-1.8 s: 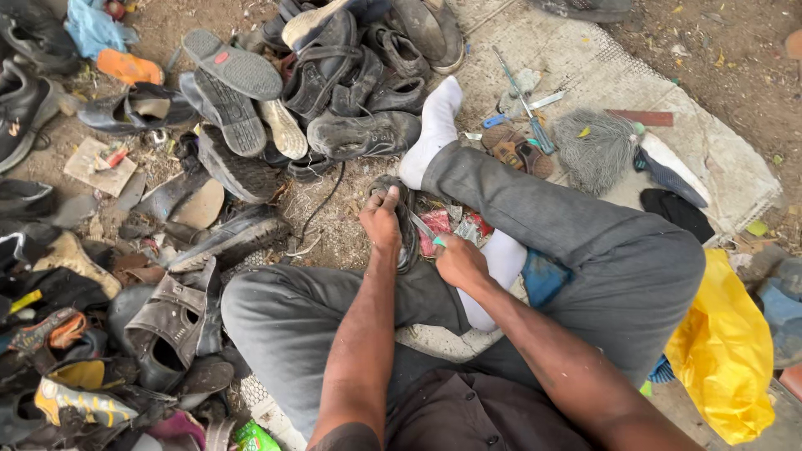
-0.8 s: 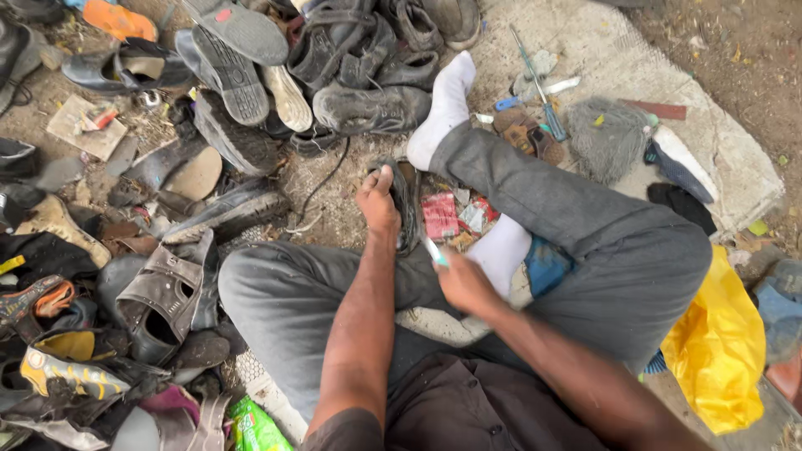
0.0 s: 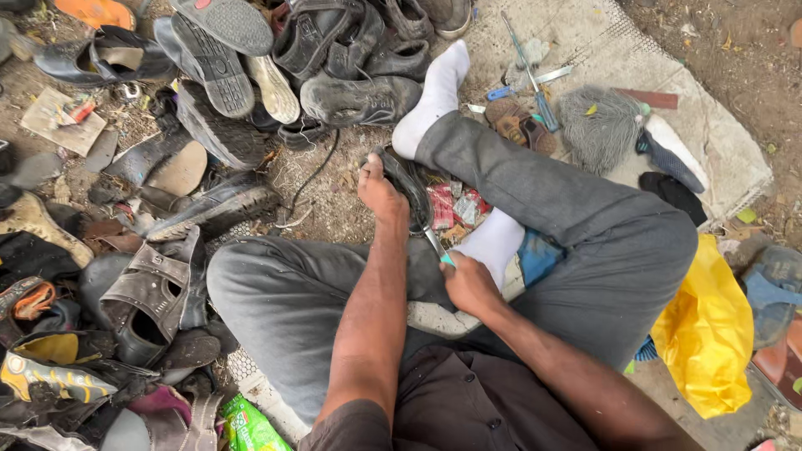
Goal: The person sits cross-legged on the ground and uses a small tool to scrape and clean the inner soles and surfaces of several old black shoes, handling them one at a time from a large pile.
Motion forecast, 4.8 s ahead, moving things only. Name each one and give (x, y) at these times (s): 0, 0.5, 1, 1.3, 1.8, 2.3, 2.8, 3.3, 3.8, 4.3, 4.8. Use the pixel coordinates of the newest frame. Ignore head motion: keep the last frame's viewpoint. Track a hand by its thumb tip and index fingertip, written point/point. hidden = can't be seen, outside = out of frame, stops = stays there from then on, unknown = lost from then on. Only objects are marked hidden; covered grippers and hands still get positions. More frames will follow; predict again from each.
knife with teal handle: (439, 248) (436, 260) (398, 172) (391, 173) (402, 193) (409, 217) (431, 233) (443, 234) (461, 249) (427, 216) (419, 191)
worn black shoe: (403, 188) (402, 192) (387, 197) (392, 200) (394, 207) (391, 217) (390, 221) (398, 228) (350, 224) (399, 188) (303, 173)
left hand: (373, 156)/(379, 162) (369, 154)/(371, 162) (365, 182)/(348, 172) (389, 186)/(357, 173) (383, 193)/(359, 175) (372, 200)/(353, 181) (371, 208)/(348, 186) (387, 228)/(365, 204) (344, 219)/(310, 209) (387, 189)/(366, 164) (328, 201)/(311, 198)
right hand: (444, 265)/(445, 260) (440, 283)/(445, 260) (416, 187)/(408, 170) (415, 194)/(403, 172) (423, 216)/(411, 193) (434, 235)/(420, 218) (460, 248)/(441, 226) (466, 248)/(445, 228) (492, 259)/(466, 239) (432, 222)/(424, 204) (431, 216)/(422, 196)

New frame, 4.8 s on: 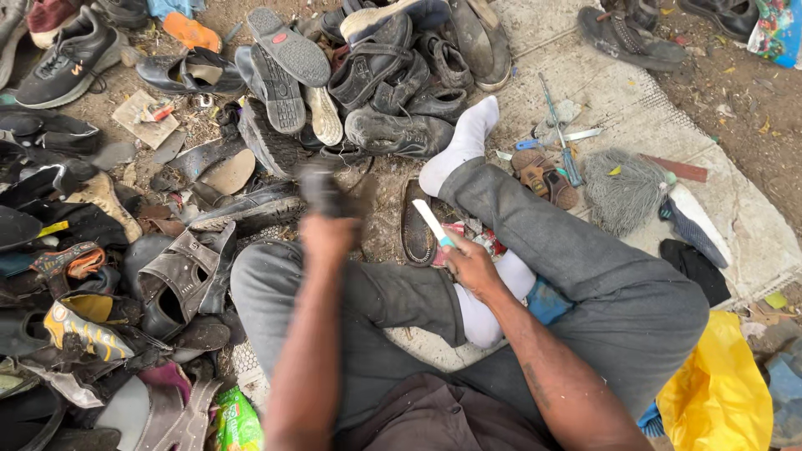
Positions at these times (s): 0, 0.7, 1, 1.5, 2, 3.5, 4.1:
knife with teal handle: (435, 227) (456, 233) (510, 215) (550, 133) (469, 226) (472, 226) (440, 233)
brown shoe sole: (420, 225) (408, 240) (433, 253) hidden hidden hidden hidden
dusty black lace-up shoe: (251, 208) (251, 208) (251, 208) (251, 208) (245, 199) (402, 208) (425, 217)
left hand: (349, 223)/(334, 219) (287, 192)/(290, 188) (342, 179)/(332, 172) (312, 171)/(308, 163) (275, 193)/(278, 179) (386, 224)/(384, 211) (415, 234)/(416, 226)
right hand: (443, 251)/(437, 232) (448, 257)/(457, 251) (498, 239)/(505, 238) (503, 147)/(509, 150) (457, 244)/(458, 258) (462, 241)/(463, 258) (450, 253)/(452, 240)

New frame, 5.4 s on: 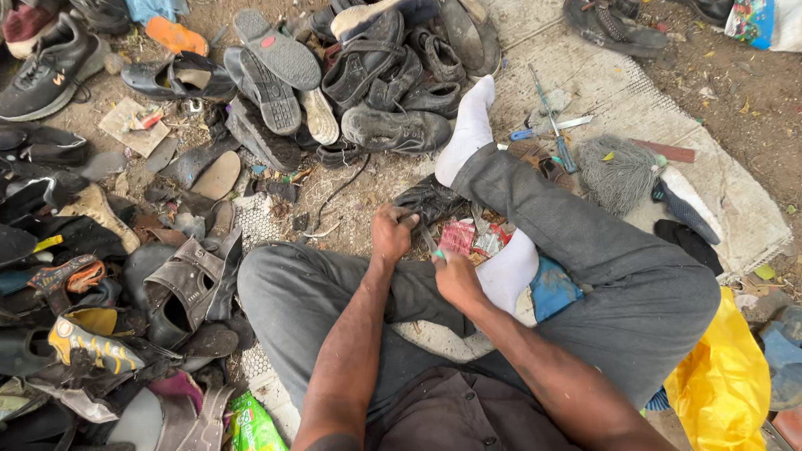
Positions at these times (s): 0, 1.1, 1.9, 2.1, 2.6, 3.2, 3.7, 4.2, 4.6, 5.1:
knife with teal handle: (434, 246) (419, 272) (450, 248) (451, 253) (449, 262) (445, 253) (442, 246) (438, 218) (435, 238) (429, 233)
dusty black lace-up shoe: (426, 204) (434, 216) (449, 197) (452, 193) (454, 194) (457, 193) (453, 201) (392, 212) (394, 207) (401, 201)
left hand: (416, 219)/(411, 215) (416, 214)/(418, 211) (457, 231)/(455, 221) (462, 219)/(459, 213) (469, 204)/(463, 198) (464, 182)/(459, 181) (432, 223)/(437, 216) (430, 208)/(419, 206) (422, 198)/(408, 205) (414, 184)/(406, 198)
right hand: (434, 253)/(437, 253) (414, 281)/(411, 286) (447, 257)/(443, 262) (448, 263)/(447, 268) (441, 268)/(445, 270) (424, 238)/(423, 251) (437, 248)/(428, 253) (435, 224)/(442, 233) (430, 248)/(429, 248) (427, 243)/(428, 253)

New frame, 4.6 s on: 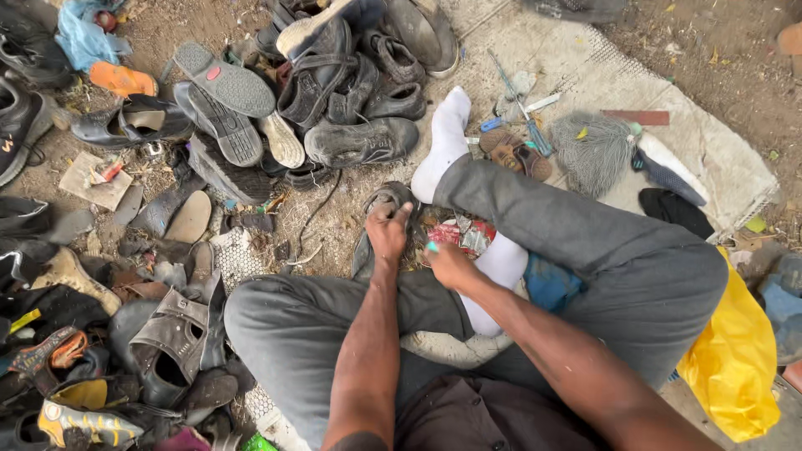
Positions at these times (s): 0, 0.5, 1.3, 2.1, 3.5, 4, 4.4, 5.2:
knife with teal handle: (430, 246) (423, 241) (428, 257) (433, 230) (431, 269) (441, 261) (438, 238) (417, 221)
dusty black lace-up shoe: (382, 225) (388, 219) (390, 224) (396, 217) (402, 221) (393, 222) (379, 220) (375, 227)
left hand: (410, 210)/(397, 220) (399, 198)/(394, 213) (371, 195)/(367, 209) (407, 212)/(387, 208) (382, 213)/(387, 230) (372, 217)/(379, 224) (356, 214)/(350, 218) (380, 212)/(378, 214)
right hand: (426, 257)/(426, 257) (423, 252)/(426, 261) (427, 266)/(434, 267) (433, 237)/(437, 236) (424, 276)/(425, 293) (444, 284)/(444, 289) (449, 263)/(447, 237) (433, 244)/(416, 217)

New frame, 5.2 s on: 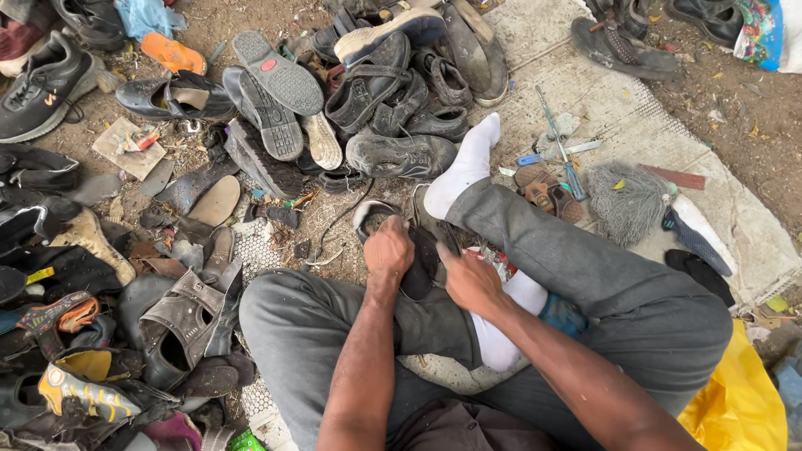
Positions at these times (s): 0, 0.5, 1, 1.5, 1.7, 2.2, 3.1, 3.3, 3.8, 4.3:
knife with teal handle: (439, 243) (441, 273) (451, 299) (468, 267) (454, 261) (455, 247) (523, 245) (711, 60) (482, 251) (487, 250)
dusty black lace-up shoe: (395, 241) (386, 247) (347, 251) (381, 246) (382, 247) (214, 193) hidden hidden hidden hidden
dark stitched shoe sole: (435, 223) (435, 223) (435, 223) (435, 223) (435, 223) (435, 223) (460, 273) (617, 49) hidden hidden
small black shoe with loose lace: (343, 180) (343, 180) (343, 180) (343, 180) (343, 180) (343, 180) (343, 180) (343, 180) (360, 187) (348, 223)
dusty grey sneaker: (401, 154) (401, 154) (401, 154) (401, 154) (401, 154) (401, 154) (401, 154) (401, 154) (387, 158) (330, 175)
left hand: (403, 227)/(400, 228) (395, 227)/(390, 229) (354, 227)/(350, 233) (409, 231)/(396, 214) (428, 231)/(409, 238) (293, 228)/(285, 229) (366, 201)/(352, 186) (357, 182)/(346, 163) (363, 201)/(360, 202) (336, 225)/(327, 231)
right hand: (451, 268)/(439, 239) (464, 293)/(448, 269) (467, 307)/(450, 296) (479, 284)/(471, 259) (463, 273)/(456, 261) (458, 266)/(454, 247) (513, 265)/(514, 261) (598, 130)/(604, 120) (469, 263)/(467, 272) (474, 268)/(471, 278)

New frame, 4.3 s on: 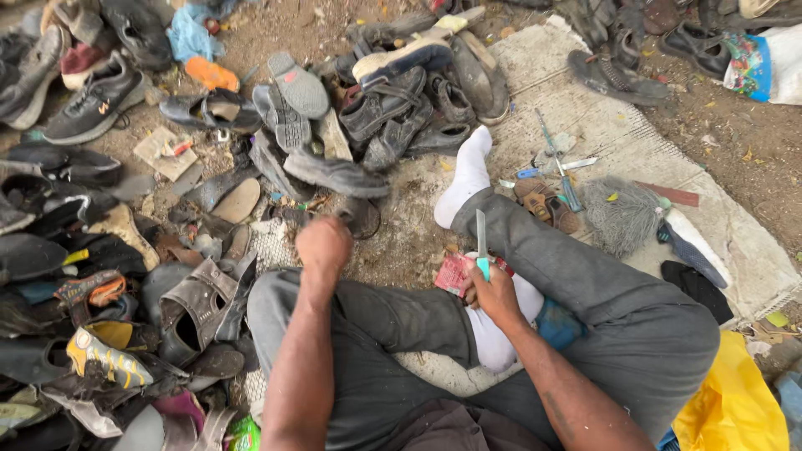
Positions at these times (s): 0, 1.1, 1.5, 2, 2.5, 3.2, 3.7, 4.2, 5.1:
knife with teal handle: (482, 247) (428, 230) (426, 231) (426, 251) (426, 252) (446, 283) (440, 283) (435, 269) (440, 268)
small black shoe with loose lace: (351, 217) (409, 210) (412, 208) (414, 208) (411, 208) (421, 227) (423, 224) (429, 226) (443, 225)
dusty grey sneaker: (336, 174) (332, 194) stops
left hand: (340, 221)/(332, 227) (410, 229)/(405, 227) (412, 226)/(404, 228) (413, 223)/(403, 224) (413, 224)/(405, 225) (413, 230)/(413, 234) (410, 227)/(412, 226) (409, 222)/(416, 216) (437, 255)/(442, 236)
right hand: (469, 264)/(467, 275) (440, 256)/(443, 244) (430, 243)/(434, 244) (423, 255)/(427, 263) (424, 258)/(429, 263) (446, 292)/(444, 285) (439, 296)/(443, 296) (434, 281)/(436, 283) (438, 273)/(433, 273)

